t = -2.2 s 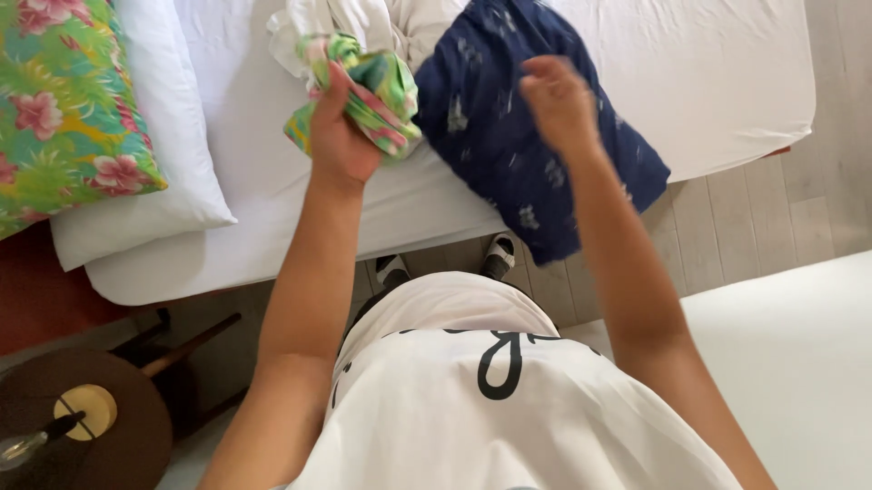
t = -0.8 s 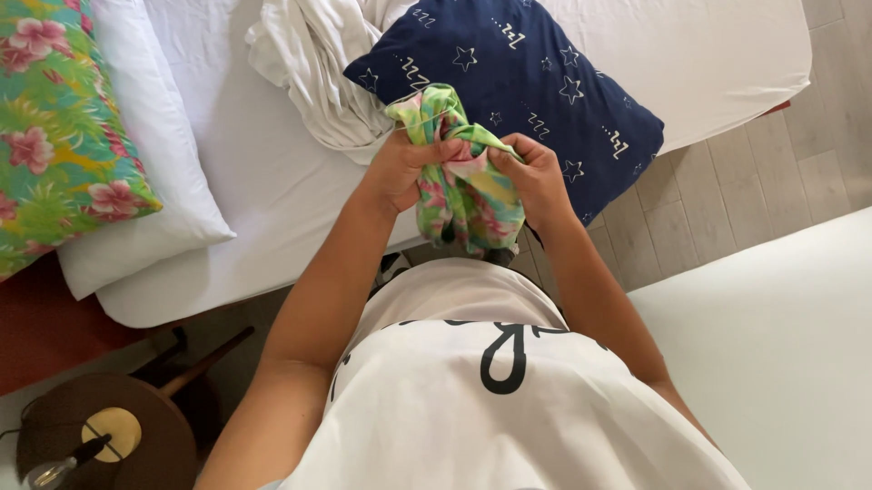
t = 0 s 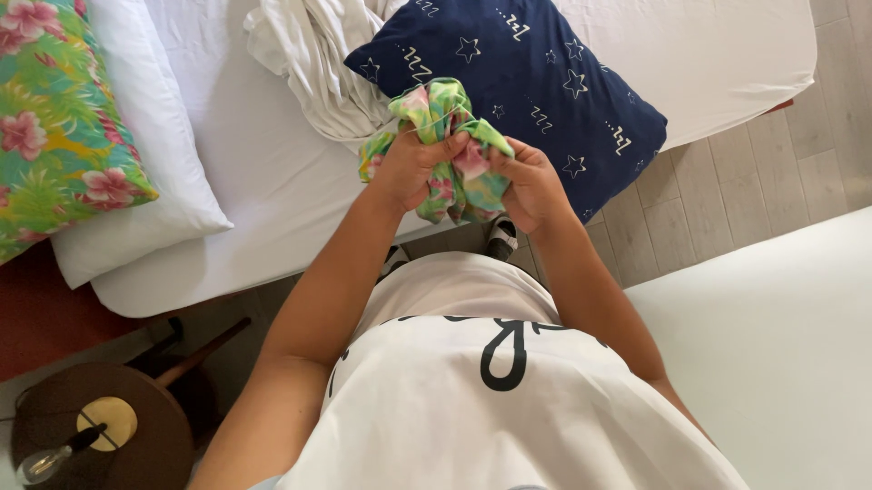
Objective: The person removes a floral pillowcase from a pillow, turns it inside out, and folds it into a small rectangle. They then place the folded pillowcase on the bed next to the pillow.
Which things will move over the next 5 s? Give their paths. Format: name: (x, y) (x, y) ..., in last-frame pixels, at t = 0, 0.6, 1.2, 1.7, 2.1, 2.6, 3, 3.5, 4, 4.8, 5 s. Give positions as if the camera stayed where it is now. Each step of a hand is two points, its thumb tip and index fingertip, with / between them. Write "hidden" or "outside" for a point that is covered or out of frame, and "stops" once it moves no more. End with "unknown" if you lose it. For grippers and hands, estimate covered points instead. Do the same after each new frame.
green floral pillowcase: (447, 152) (490, 162) (486, 144) (451, 156) (456, 170) (492, 149) (458, 166) (473, 188) (468, 181) (548, 147) (490, 179)
left hand: (463, 135)/(460, 115) (482, 124)/(461, 110) (495, 142)/(474, 106) (437, 94)/(451, 90) (431, 98)/(411, 86) (442, 120)/(449, 135) (457, 129)/(456, 135) (459, 132)/(452, 135) (464, 100)/(461, 102) (408, 106)/(411, 97) (476, 118)/(487, 108)
right hand: (489, 153)/(478, 142) (527, 125)/(503, 119) (534, 80)/(534, 79) (475, 158)/(508, 130) (510, 141)/(480, 134) (506, 140)/(484, 134) (490, 155)/(473, 147) (484, 166)/(469, 152) (495, 137)/(522, 101) (690, 70)/(706, 74) (557, 126)/(618, 72)

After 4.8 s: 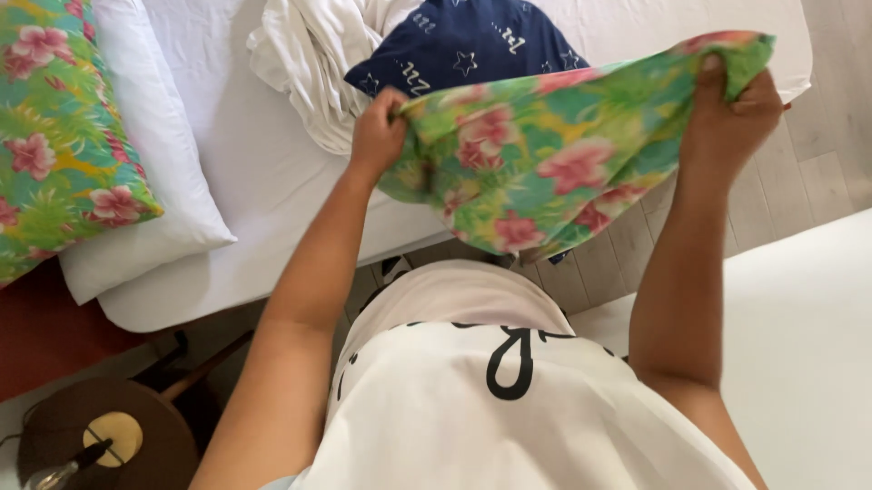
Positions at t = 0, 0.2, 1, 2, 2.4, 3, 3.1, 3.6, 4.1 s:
green floral pillowcase: (545, 152) (488, 185) (482, 199) (457, 200) (457, 202) (506, 183) (506, 181) (457, 195) (459, 197)
left hand: (406, 114)/(408, 106) (473, 125)/(483, 115) (449, 130)/(453, 132) (481, 122)/(487, 139) (495, 133)/(495, 148) (394, 170)/(402, 164) (385, 157)/(392, 151) (439, 124)/(452, 132) (433, 121)/(446, 114)
right hand: (683, 73)/(699, 77) (554, 131)/(611, 77) (543, 143)/(561, 119) (503, 158)/(485, 152) (513, 172)/(471, 161) (674, 104)/(625, 107) (680, 99)/(641, 100) (471, 162)/(481, 154) (484, 141)/(485, 146)

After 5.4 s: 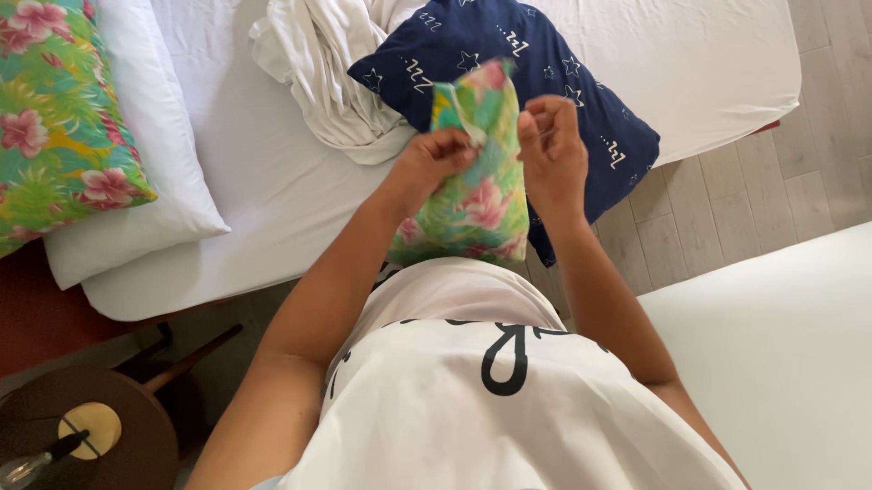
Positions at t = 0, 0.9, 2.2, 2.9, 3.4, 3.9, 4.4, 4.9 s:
green floral pillowcase: (474, 177) (475, 167) (430, 173) (453, 195) (428, 152) (393, 155) (425, 132) (479, 135)
left hand: (470, 154)/(470, 155) (474, 167)/(489, 149) (461, 112)/(479, 79) (469, 122)/(456, 129) (405, 56)/(395, 71) (305, 24)/(303, 45) outside/(293, 15) outside
right hand: (522, 117)/(528, 112) (496, 149)/(485, 125) (463, 136)/(461, 120) (471, 140)/(459, 145) (487, 154)/(478, 155) (510, 176)/(508, 177) (573, 179)/(579, 173) (622, 246)/(624, 255)

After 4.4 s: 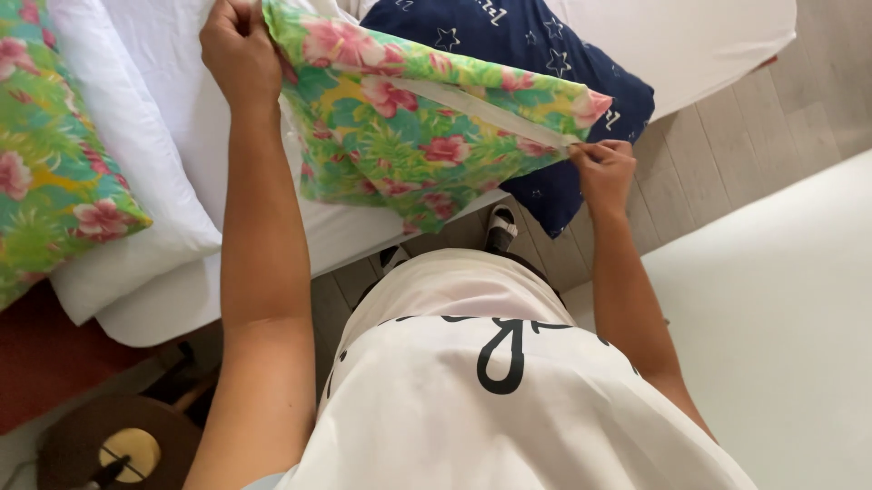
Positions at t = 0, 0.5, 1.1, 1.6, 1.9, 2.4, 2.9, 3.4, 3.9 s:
green floral pillowcase: (416, 125) (471, 120) (505, 98) (525, 73) (535, 71) (557, 38) (548, 67) (537, 75) (554, 60)
navy star-print pillow: (538, 54) (538, 54) outside outside outside stops
left hand: outside/(264, 22) outside outside outside/(398, 1) outside outside outside (540, 20)/outside outside
right hand: (572, 151)/(578, 144) (630, 214)/(634, 223) (625, 134)/(641, 143) (667, 64)/(673, 81) (640, 40)/(636, 46) (709, 29)/(695, 47) (662, 3)/(659, 23) (651, 5)/(651, 28) (526, 29)/(545, 6)

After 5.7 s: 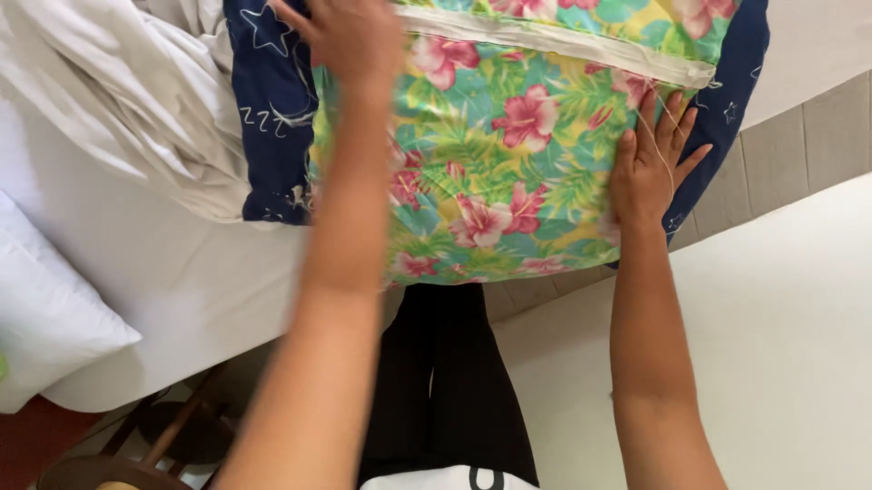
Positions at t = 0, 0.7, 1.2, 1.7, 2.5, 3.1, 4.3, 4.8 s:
green floral pillowcase: (504, 129) (481, 153) (488, 190) (482, 90) (469, 101) (488, 99) (508, 101) (501, 104)
left hand: outside (313, 109)/(270, 66) (287, 144)/(293, 60) outside (305, 167)/(299, 173) outside outside (375, 1)/outside
right hand: (627, 128)/(651, 91) (620, 136)/(654, 98) (716, 190)/(714, 154) (646, 9)/outside (602, 221)/(594, 218) (688, 10)/(675, 29) (344, 77)/(350, 17) (612, 77)/(654, 39)

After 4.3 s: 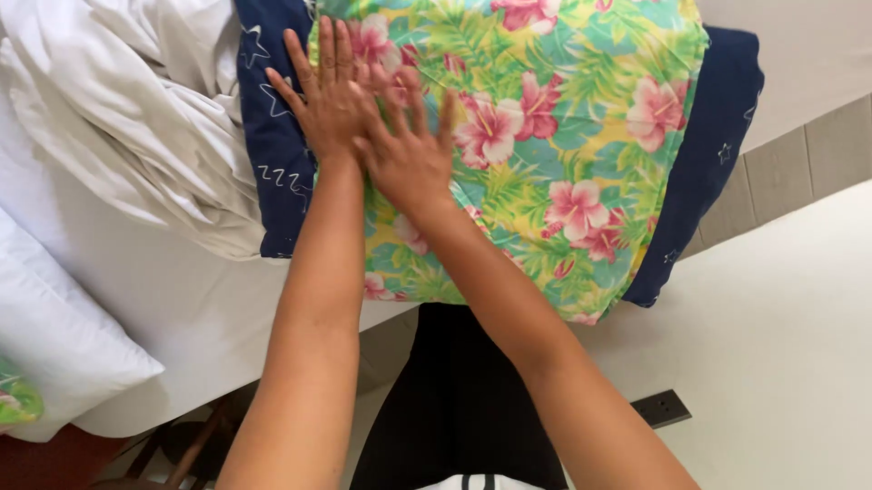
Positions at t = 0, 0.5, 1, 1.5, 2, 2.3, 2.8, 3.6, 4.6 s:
green floral pillowcase: (511, 150) (504, 151) (501, 151) (503, 150) (496, 156) (499, 169) (492, 170) (494, 175) (487, 173)
left hand: (362, 62)/(336, 21) (381, 63)/(350, 15) (501, 84)/(493, 30) (493, 135)/(489, 90) (434, 151)/(412, 109) (518, 226)/(530, 188) (355, 256)/(315, 237) (479, 232)/(489, 198) (334, 95)/(305, 84)
right hand: (356, 138)/(360, 86) (609, 123)/(648, 87) (612, 117)/(652, 81) (491, 165)/(494, 137) (628, 214)/(663, 187) (634, 208)/(671, 182) (596, 273)/(620, 268) (606, 301)/(607, 294) (638, 134)/(657, 135)

